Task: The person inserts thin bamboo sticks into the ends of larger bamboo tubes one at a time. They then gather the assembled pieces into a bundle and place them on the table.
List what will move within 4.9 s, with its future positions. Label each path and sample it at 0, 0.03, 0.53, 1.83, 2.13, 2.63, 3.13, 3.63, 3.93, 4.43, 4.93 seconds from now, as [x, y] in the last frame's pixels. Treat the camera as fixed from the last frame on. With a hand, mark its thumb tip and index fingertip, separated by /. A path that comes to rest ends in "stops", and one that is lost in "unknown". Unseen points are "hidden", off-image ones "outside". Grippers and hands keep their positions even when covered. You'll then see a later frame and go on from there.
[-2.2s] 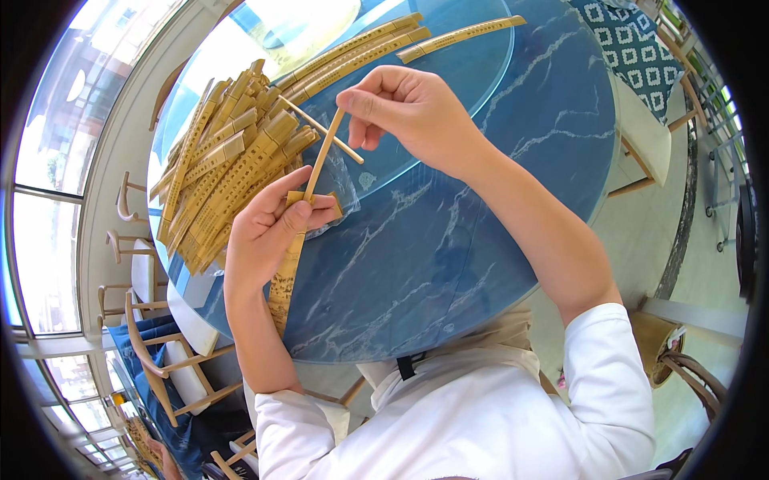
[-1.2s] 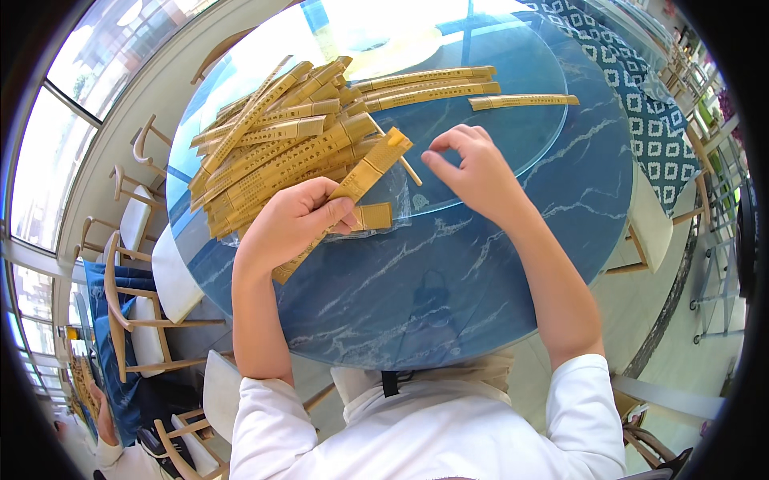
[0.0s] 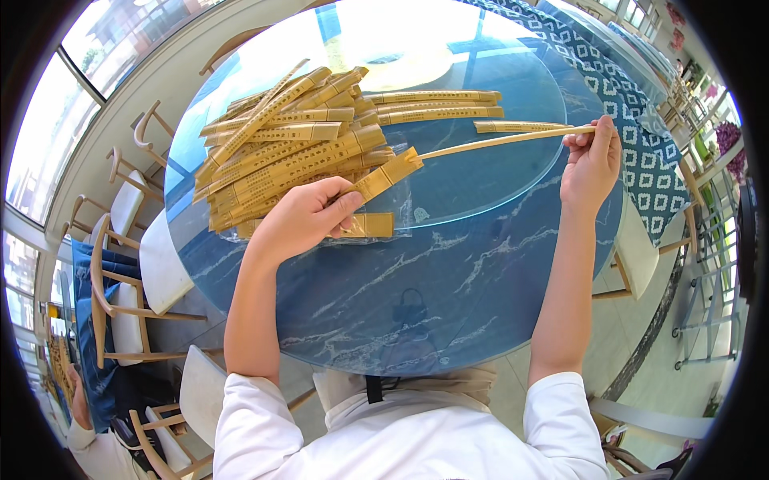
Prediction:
thin bamboo chopstick: [509, 139] [511, 141] [481, 149] hidden hidden hidden hidden hidden hidden hidden hidden
brown paper chopstick sleeve: [358, 192] [361, 192] [370, 199] [349, 166] [272, 79] hidden hidden hidden hidden hidden hidden
large bundle of sleeved chopsticks: [292, 166] [292, 166] [292, 166] [292, 166] [292, 166] [292, 166] [290, 157] [300, 185] [312, 196] [386, 161] [472, 238]
left hand: [357, 196]/[354, 208] [357, 197]/[355, 209] [366, 203]/[363, 209] [340, 167]/[340, 175] [278, 95]/[268, 75] [265, 111]/[244, 84] [303, 140]/[291, 104] [317, 145]/[307, 108] [297, 149]/[299, 138] [374, 261]/[320, 148] [454, 328]/[423, 193]
right hand: [608, 119]/[593, 125] [606, 118]/[592, 125] [543, 111]/[525, 120] [423, 188]/[435, 133] [426, 176]/[433, 129] [378, 225]/[367, 196] [297, 164]/[302, 171] [311, 155]/[318, 154] [307, 176]/[310, 165] [346, 232]/[353, 177] [406, 313]/[399, 246]

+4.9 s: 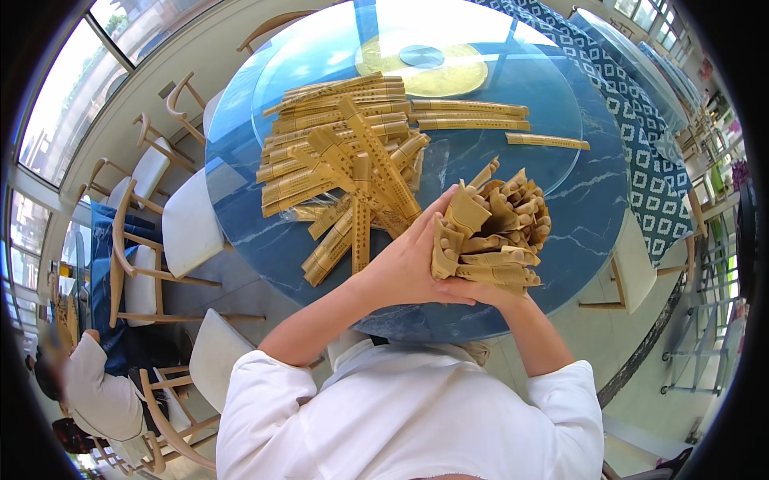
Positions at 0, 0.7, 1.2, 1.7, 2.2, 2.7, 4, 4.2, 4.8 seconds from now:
large bundle of sleeved chopsticks: [490, 234] [563, 241] [527, 251] [529, 229] [529, 233] [528, 226] [537, 246] [531, 232] [493, 100]
left hand: [468, 303]/[457, 194] [520, 306]/[528, 190] [502, 298]/[513, 212] [487, 274]/[497, 213] [490, 326]/[527, 184] [532, 293]/[556, 220] [534, 269]/[511, 189] [524, 281]/[517, 187] [518, 164]/[513, 128]
right hand: [433, 287]/[431, 233] [494, 281]/[506, 217] [479, 296]/[504, 221] [498, 269]/[543, 197] [493, 281]/[561, 198] [527, 220]/[512, 192] [482, 267]/[502, 221] [474, 271]/[493, 229] [473, 189]/[532, 127]

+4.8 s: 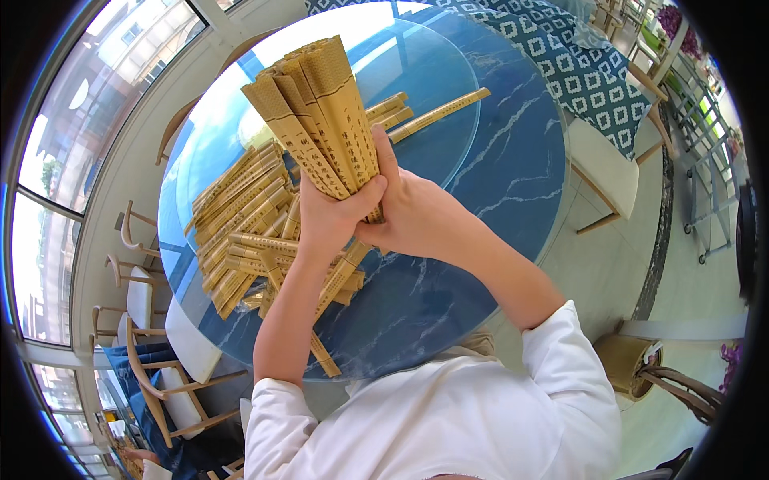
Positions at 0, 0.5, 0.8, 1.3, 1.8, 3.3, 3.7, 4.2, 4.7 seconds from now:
large bundle of sleeved chopsticks: [324, 132] [352, 83] [362, 112] [353, 130] stops
small bundle of sleeved chopsticks: [294, 274] [294, 274] [294, 274] [294, 274] [289, 274] [334, 299] [337, 289] [316, 284] [289, 286]
left hand: [380, 180]/[362, 143] [357, 104]/[344, 62] [364, 128]/[357, 91] [308, 296]/[254, 259] [312, 319]/[280, 293] [326, 329]/[309, 295] [325, 328]/[294, 302] [351, 305]/[307, 283] [362, 294]/[338, 268]
right hand: [352, 227]/[383, 128] [331, 121]/[325, 115] [346, 140]/[340, 148] [376, 293]/[359, 239] [324, 270]/[297, 246] [363, 296]/[356, 291] [385, 342]/[409, 226] [289, 334]/[276, 271] [294, 322]/[285, 249]

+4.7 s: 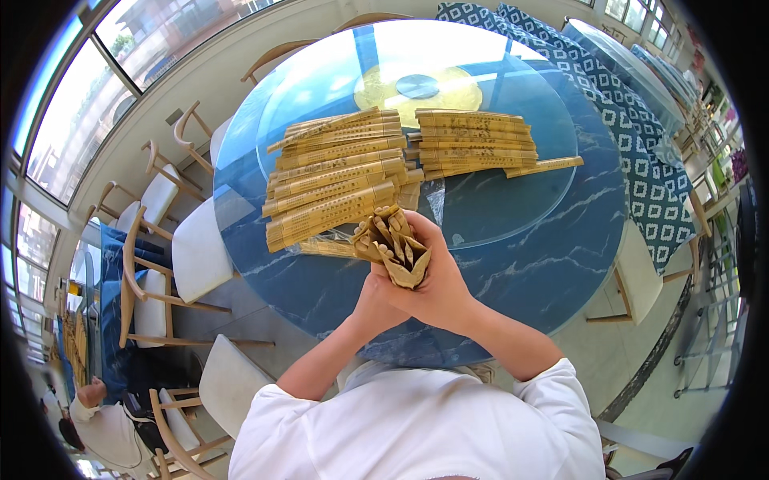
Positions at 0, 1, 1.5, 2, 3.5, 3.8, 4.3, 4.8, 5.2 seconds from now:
small bundle of sleeved chopsticks: [393, 246] [401, 271] [400, 271] [398, 274] [398, 277] [400, 268] [407, 261] [413, 293] [400, 311]
left hand: [428, 285]/[421, 252] [433, 304]/[426, 270] [430, 307]/[423, 277] [429, 313]/[418, 274] [403, 307]/[402, 266] [403, 298]/[401, 249] [403, 283]/[399, 255] [395, 288]/[402, 277] [373, 279]/[388, 280]
right hand: [373, 283]/[398, 212] [447, 294]/[451, 269] [449, 284]/[439, 278] [459, 294]/[465, 290] [416, 318]/[405, 288] [414, 299]/[406, 269] [420, 259]/[421, 219] [452, 254]/[452, 244] [555, 265]/[544, 269]

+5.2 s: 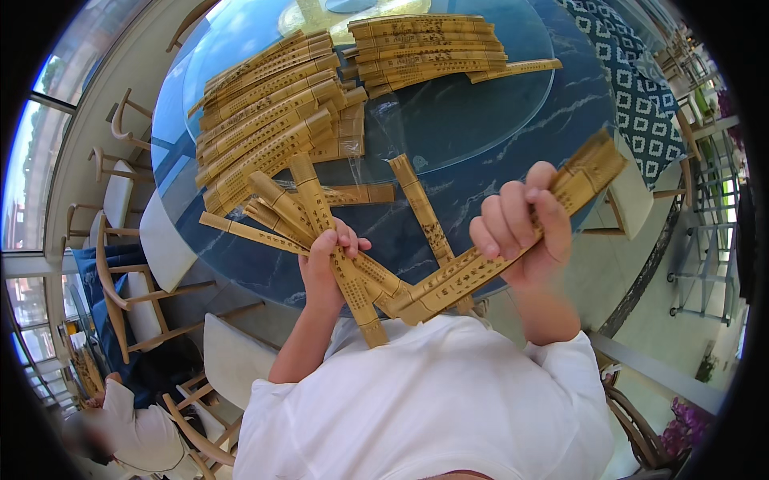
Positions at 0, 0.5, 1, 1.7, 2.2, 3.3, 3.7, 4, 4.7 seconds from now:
small bundle of sleeved chopsticks: [361, 264] [374, 216] [327, 236] [362, 251] [414, 276] [413, 31] [408, 27] stops
single sleeved chopstick pair: [431, 228] [431, 228] [429, 230] [414, 249] hidden hidden hidden hidden hidden
left hand: [327, 227]/[345, 223] [355, 201]/[389, 189] [332, 224]/[339, 192] [403, 256]/[388, 215] [416, 284]/[406, 233] [414, 56]/[383, 17] [410, 64]/[379, 22] [367, 221]/[344, 180] [352, 316]/[316, 304]
right hand: [552, 195]/[537, 199] [379, 286]/[373, 294] [421, 262]/[419, 228] [372, 307]/[374, 214] [375, 302]/[358, 249] [440, 270]/[442, 240] [445, 267]/[446, 243] [448, 275]/[443, 252] [440, 273]/[420, 264]

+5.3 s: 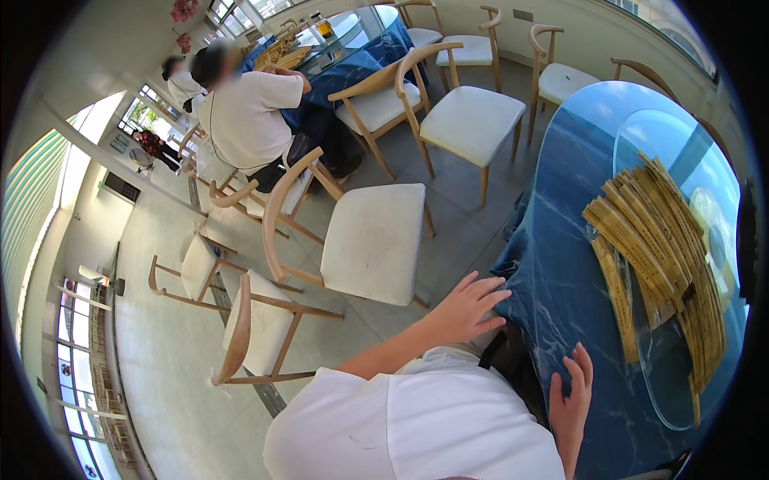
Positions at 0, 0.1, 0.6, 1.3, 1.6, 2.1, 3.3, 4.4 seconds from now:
stack of sleeved chopsticks: [649, 234] [649, 234] [649, 234] [649, 234] [649, 234] [655, 227] [653, 211] [653, 211]
plastic pack of paper sleeves: [618, 300] [618, 300] [618, 300] [618, 300] [618, 300] [618, 300] [629, 256] [630, 249]
left hand: [500, 323]/[507, 292] [499, 320]/[506, 291] [518, 328]/[531, 299] [522, 324]/[536, 298] [588, 250]/[603, 212] [616, 227]/[634, 203] [601, 197]/[600, 202] [609, 192]/[609, 192]
right hand: [558, 378]/[565, 361] [558, 373]/[565, 356] [568, 375]/[576, 359] [576, 385]/[593, 369] [639, 313]/[661, 291] [647, 279]/[666, 256] [640, 310]/[650, 303] [632, 298]/[644, 291]

